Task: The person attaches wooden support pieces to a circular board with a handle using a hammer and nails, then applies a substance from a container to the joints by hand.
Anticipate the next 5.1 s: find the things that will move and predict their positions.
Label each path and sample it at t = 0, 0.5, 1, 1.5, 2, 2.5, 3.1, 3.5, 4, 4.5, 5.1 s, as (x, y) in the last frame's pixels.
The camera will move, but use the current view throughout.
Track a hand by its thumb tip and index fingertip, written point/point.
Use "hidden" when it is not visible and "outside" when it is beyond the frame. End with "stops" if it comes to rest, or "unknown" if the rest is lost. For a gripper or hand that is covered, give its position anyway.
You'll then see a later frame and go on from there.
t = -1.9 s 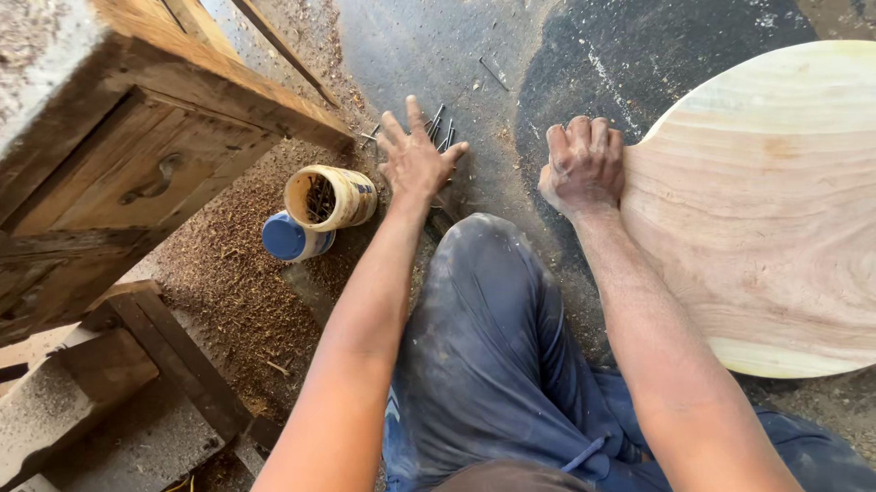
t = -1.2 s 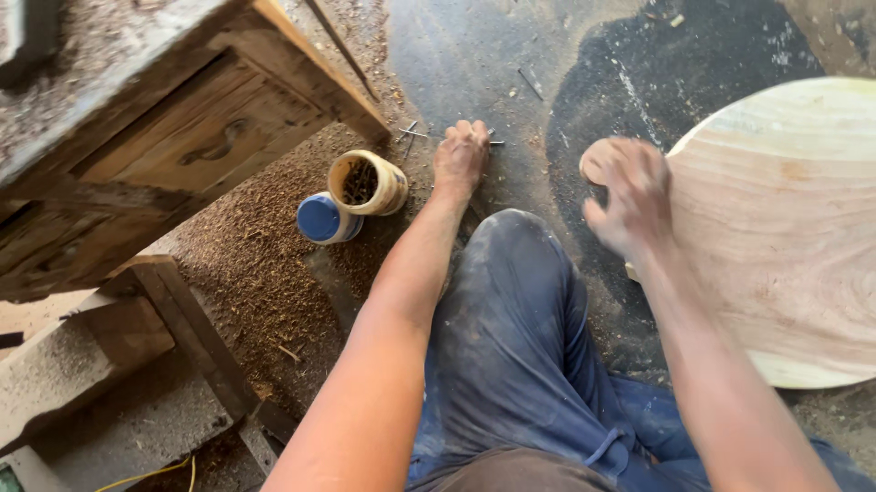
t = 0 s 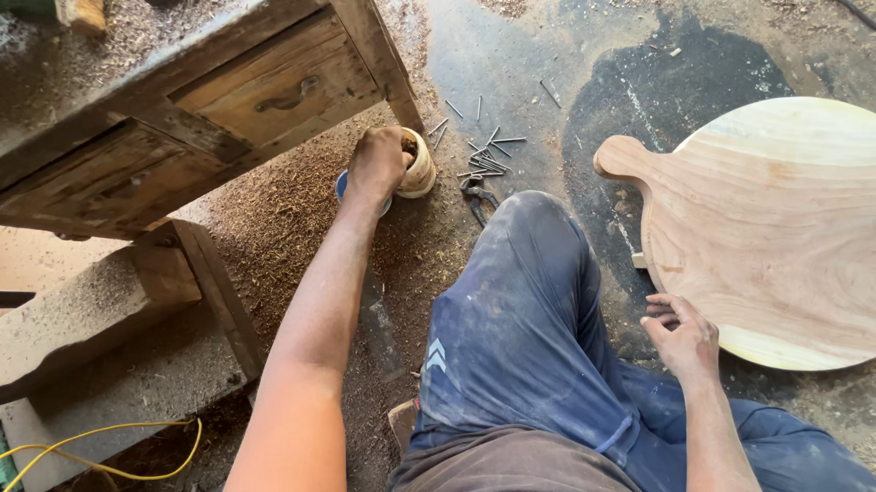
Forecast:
bunch of steel nails: (485, 157) (485, 157) (485, 157) (485, 157) (485, 157) (485, 157) (512, 147) (520, 134) (491, 123) (388, 101) (408, 134)
crossed pair of nails: (438, 130) (434, 138) (431, 147) (439, 145) (386, 151) hidden hidden hidden hidden hidden hidden
left hand: (409, 157)/(396, 150) (452, 116)/(450, 120) (443, 143)/(432, 130) (456, 146)/(449, 153) (383, 148)/(376, 155) (492, 162)/(521, 113) (500, 160)/(506, 149) (503, 140)/(504, 140) (484, 129)/(487, 131) (388, 110)/(398, 103) (399, 137)/(403, 155)
right hand: (648, 321)/(653, 301) (652, 321)/(658, 304) (704, 349)/(714, 343) (701, 355)/(713, 346) (710, 356)/(725, 345) (707, 363)/(719, 353) (715, 364)/(726, 356) (713, 364)/(725, 355) (714, 364)/(726, 356) (716, 359)/(729, 352) (720, 364)/(734, 354)

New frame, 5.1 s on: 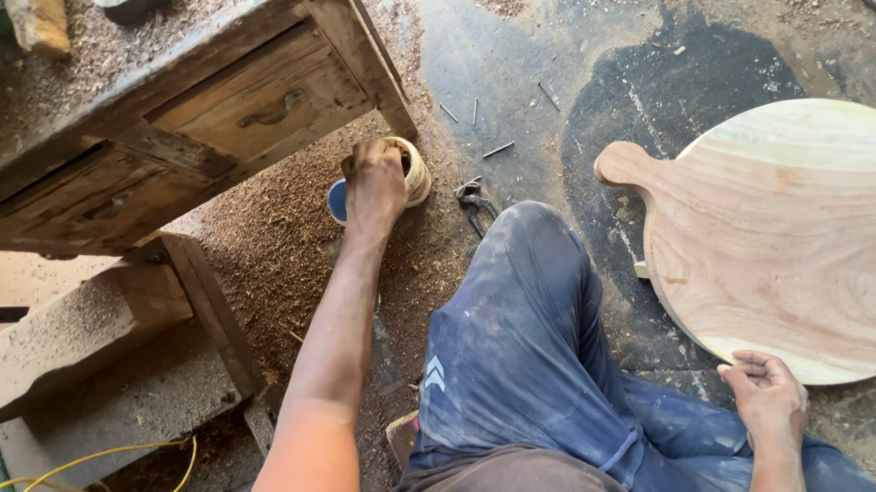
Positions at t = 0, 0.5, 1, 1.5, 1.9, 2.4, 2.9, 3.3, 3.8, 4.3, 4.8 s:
pair of thin nails: (463, 112) (463, 112) (463, 112) (463, 112) (463, 112) (463, 112) (463, 112) (463, 112) (463, 112) (461, 93) (463, 112)
left hand: (386, 154)/(391, 172) (455, 160)/(454, 165) (487, 180)/(480, 176) (487, 154)/(489, 155) (503, 150)/(502, 142) (502, 156)/(499, 159) (509, 142)/(503, 151) (386, 137)/(379, 146) (391, 146)/(385, 159) (502, 97)/(459, 95) (476, 118)/(465, 118)
right hand: (724, 373)/(739, 361) (719, 375)/(733, 366) (726, 381)/(737, 372) (723, 378)/(733, 371) (718, 378)/(729, 369) (717, 379)/(728, 371) (718, 373)/(731, 363) (716, 370)/(728, 364) (716, 372)/(730, 365) (723, 373)/(733, 369) (722, 381)/(730, 377)

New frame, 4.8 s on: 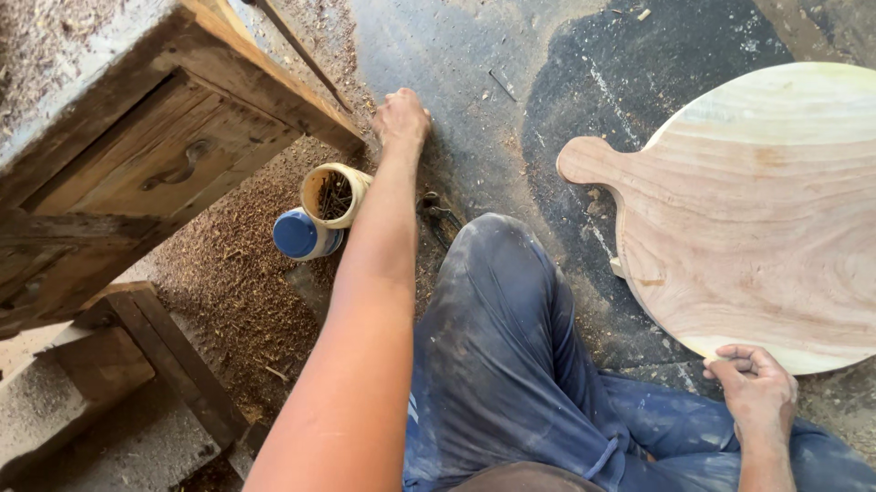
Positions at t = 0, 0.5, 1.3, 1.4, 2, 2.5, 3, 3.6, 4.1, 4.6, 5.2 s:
cream plastic nail jar: (335, 195) (335, 195) (335, 195) (335, 195) (335, 195) (335, 195) (335, 195) (365, 194) (371, 174) (364, 189) (355, 206)
dark steel nail: (502, 86) (505, 78) (510, 65) (512, 65) (475, 104) hidden hidden hidden hidden hidden hidden
left hand: (418, 107)/(406, 109) (511, 68)/(494, 71) (499, 69)/(497, 79) (503, 75)/(501, 85) (468, 114)/(468, 124) (300, 170)/(301, 186) (318, 188)/(291, 172) (364, 221)/(330, 170) (405, 216)/(385, 167) unknown
right hand: (711, 362)/(719, 356) (709, 358)/(717, 349) (706, 354)/(713, 345) (704, 352)/(711, 343) (703, 355)/(711, 347) (707, 352)/(717, 344) (704, 367)/(716, 354) (680, 368)/(693, 351) (831, 489)/(857, 486) outside outside

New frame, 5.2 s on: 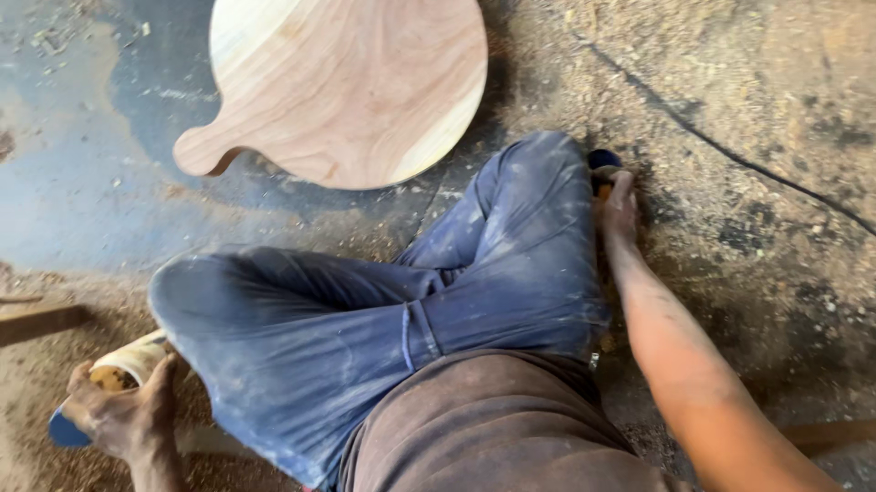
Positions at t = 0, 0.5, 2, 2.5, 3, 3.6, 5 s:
cream plastic nail jar: (131, 366) (57, 365) (164, 314) (161, 326) (170, 324) (177, 326) (183, 310)
dusty blue-rimmed jar lid: (604, 161) (604, 161) (164, 311) (142, 339) (157, 336) (148, 351) (161, 331)
wooden-handled hammer: (605, 195) (637, 255) (507, 424) hidden hidden hidden hidden
left hand: (166, 361)/(82, 376) (113, 371)/outside (187, 364)/outside (198, 373)/outside (211, 372)/(8, 364) (211, 385)/(1, 367) (198, 377)/(22, 346)
right hand: (600, 189)/(608, 173) (633, 244)/(655, 228) (173, 377)/(159, 308) (179, 395)/(49, 383) (141, 423)/(82, 317) (187, 414)/(37, 365) (173, 391)/(63, 339)

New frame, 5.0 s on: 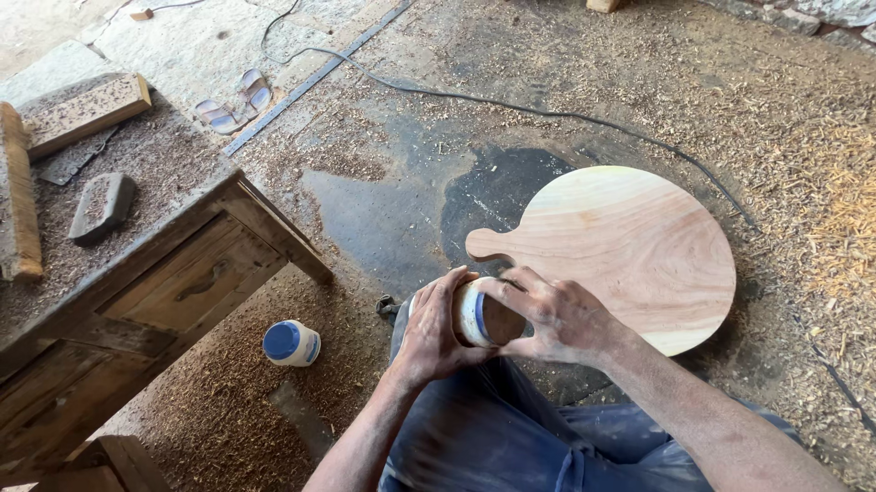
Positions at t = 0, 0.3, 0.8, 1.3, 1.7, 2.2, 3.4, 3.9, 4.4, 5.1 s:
dusty blue-rimmed jar lid: (500, 313) (499, 304) (508, 307) (489, 307) (488, 313) (496, 312) (489, 303) (497, 318) (487, 308) (484, 302)
left hand: (494, 353)/(461, 267) (493, 347)/(457, 267) (496, 352)/(471, 271) (485, 346)/(451, 269) (485, 351)/(451, 273) (490, 354)/(461, 277) (487, 347)/(448, 280) (494, 353)/(457, 287) (488, 348)/(446, 283) (484, 342)/(444, 275)
right hand: (496, 348)/(485, 279) (479, 335)/(511, 280) (492, 332)/(505, 264) (481, 343)/(483, 271) (488, 355)/(467, 276) (496, 361)/(470, 282) (478, 335)/(500, 270) (474, 320)/(503, 285) (486, 347)/(475, 268) (474, 338)/(471, 263)

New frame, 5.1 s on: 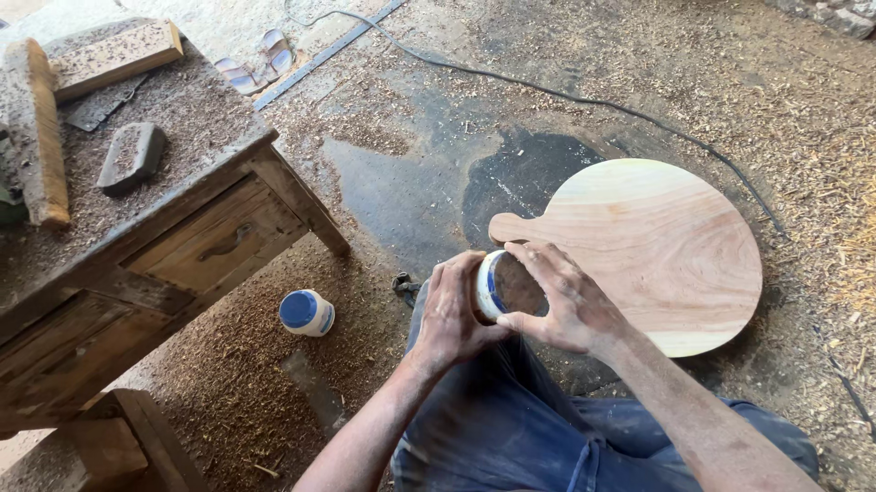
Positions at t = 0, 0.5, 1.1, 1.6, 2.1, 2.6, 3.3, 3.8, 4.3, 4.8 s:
cream plastic nail jar: (482, 288) (478, 282) (438, 274) (337, 308) (333, 346) stops
dusty blue-rimmed jar lid: (516, 286) (502, 280) (435, 252) (329, 293) (324, 337) stops
left hand: (509, 326)/(477, 253) (503, 306)/(472, 255) (470, 288)/(410, 235) (365, 307)/(300, 287) (358, 353)/(293, 328) (356, 330)/(306, 311) (349, 341)/(287, 327) (344, 337)/(282, 317) (347, 337)/(285, 314) (345, 349)/(294, 317)
right hand: (502, 321)/(507, 244) (479, 313)/(510, 238) (533, 321)/(550, 261) (631, 361)/(645, 333) (610, 377)/(618, 351) (606, 382)/(611, 354) (446, 417)/(440, 369) (450, 289)/(454, 278) (488, 287)/(497, 265) (629, 336)/(636, 328)

